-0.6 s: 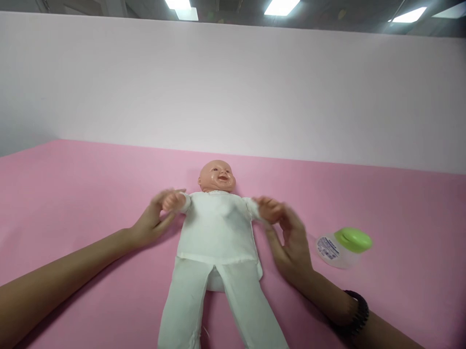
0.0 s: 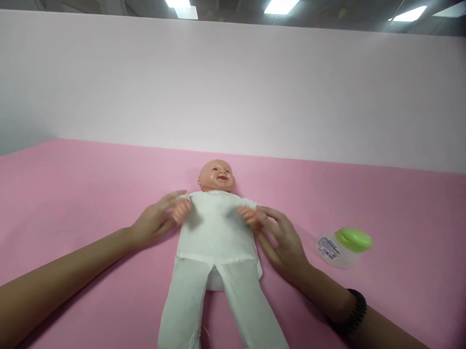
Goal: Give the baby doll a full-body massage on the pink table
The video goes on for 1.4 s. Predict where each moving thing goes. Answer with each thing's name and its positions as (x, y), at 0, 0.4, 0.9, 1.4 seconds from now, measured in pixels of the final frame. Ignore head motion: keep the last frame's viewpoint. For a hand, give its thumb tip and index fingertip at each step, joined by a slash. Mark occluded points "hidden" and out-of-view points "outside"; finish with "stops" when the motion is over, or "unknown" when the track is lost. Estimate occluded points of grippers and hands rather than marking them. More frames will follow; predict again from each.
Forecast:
left hand: (179, 215)/(182, 193) (177, 209)/(180, 190) (165, 191)/(158, 175) (177, 211)/(183, 195)
right hand: (259, 229)/(258, 211) (269, 220)/(282, 199) (275, 210)/(297, 188) (267, 226)/(271, 206)

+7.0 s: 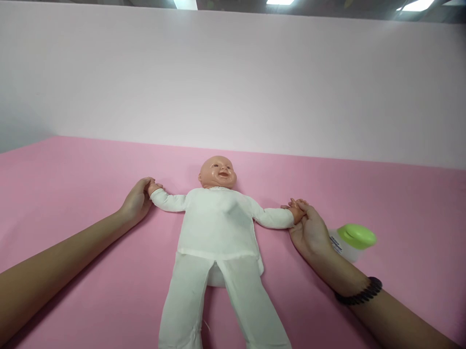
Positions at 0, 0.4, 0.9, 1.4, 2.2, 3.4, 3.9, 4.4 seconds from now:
left hand: (154, 182)/(155, 186) (153, 182)/(152, 185) (153, 183)/(154, 183) (155, 181)/(156, 184) (152, 185)/(154, 183) (153, 183)/(154, 184) (152, 182)/(153, 185) (158, 169)/(157, 174)

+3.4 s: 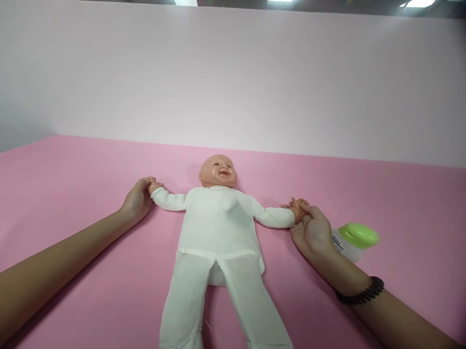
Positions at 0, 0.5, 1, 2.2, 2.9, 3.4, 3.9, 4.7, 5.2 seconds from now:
baby doll in white outfit: (218, 235) (218, 234) (218, 234) (217, 236) (217, 229) (217, 233) (215, 226) (219, 236) (214, 227)
left hand: (153, 181)/(154, 183) (152, 181)/(153, 184) (158, 168)/(157, 173) (154, 244)/(161, 252) (180, 165)/(176, 167) unknown
right hand: (300, 205)/(299, 202) (296, 207)/(294, 201) (292, 189)/(291, 189) (299, 275)/(290, 281) (253, 178)/(252, 176) (299, 284)/(272, 281) (252, 180)/(252, 181) (305, 293)/(284, 293) (265, 172)/(261, 170)

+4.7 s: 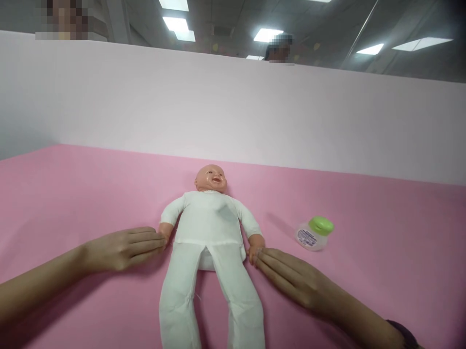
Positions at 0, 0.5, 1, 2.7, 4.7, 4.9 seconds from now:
baby doll in white outfit: (209, 228) (207, 228) (208, 229) (207, 213) (209, 236) (213, 243)
left hand: (146, 249)/(174, 251) (174, 171)/(173, 171) (175, 175)/(172, 173) (185, 336)/(157, 324) outside/(106, 319) (160, 279)/(154, 245)
right hand: (275, 273)/(256, 267) (250, 180)/(247, 178) (245, 183)/(244, 183) (268, 206)/(273, 207) (272, 205)/(275, 194) (252, 198)/(256, 183)

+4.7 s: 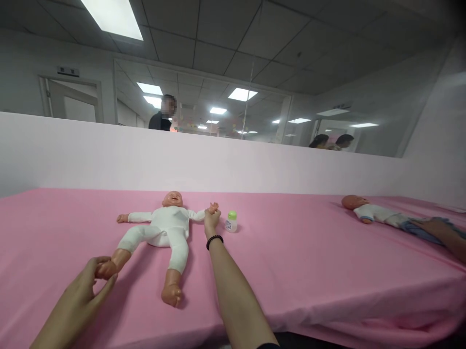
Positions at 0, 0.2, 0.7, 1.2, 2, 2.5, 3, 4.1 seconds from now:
left hand: (116, 270)/(111, 261) (143, 227)/(140, 220) (141, 232)/(139, 226) (116, 296)/(115, 288) (154, 225)/(154, 224) (122, 266)/(119, 260) (120, 273)/(118, 265) (121, 293)/(121, 288)
right hand: (208, 210)/(212, 204) (193, 204)/(195, 196) (192, 200)/(194, 197) (210, 208)/(213, 208) (180, 213)/(174, 205) (204, 201)/(207, 197) (208, 202)/(211, 202) (215, 210)/(214, 208)

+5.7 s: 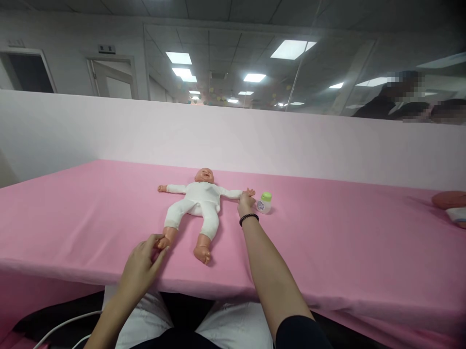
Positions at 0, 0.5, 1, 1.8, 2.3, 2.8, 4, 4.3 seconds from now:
left hand: (167, 247)/(166, 243) (193, 198)/(194, 196) (167, 226)/(163, 222) (194, 200)/(193, 201) (166, 247)/(163, 245) (161, 238)/(168, 235) (175, 182)/(171, 181) (191, 184)/(194, 178)
right hand: (247, 189)/(247, 186) (213, 190)/(209, 181) (243, 184)/(246, 181) (210, 191)/(204, 185) (245, 188)/(253, 186) (238, 193)/(244, 185) (217, 238)/(216, 228) (210, 211)/(199, 205)

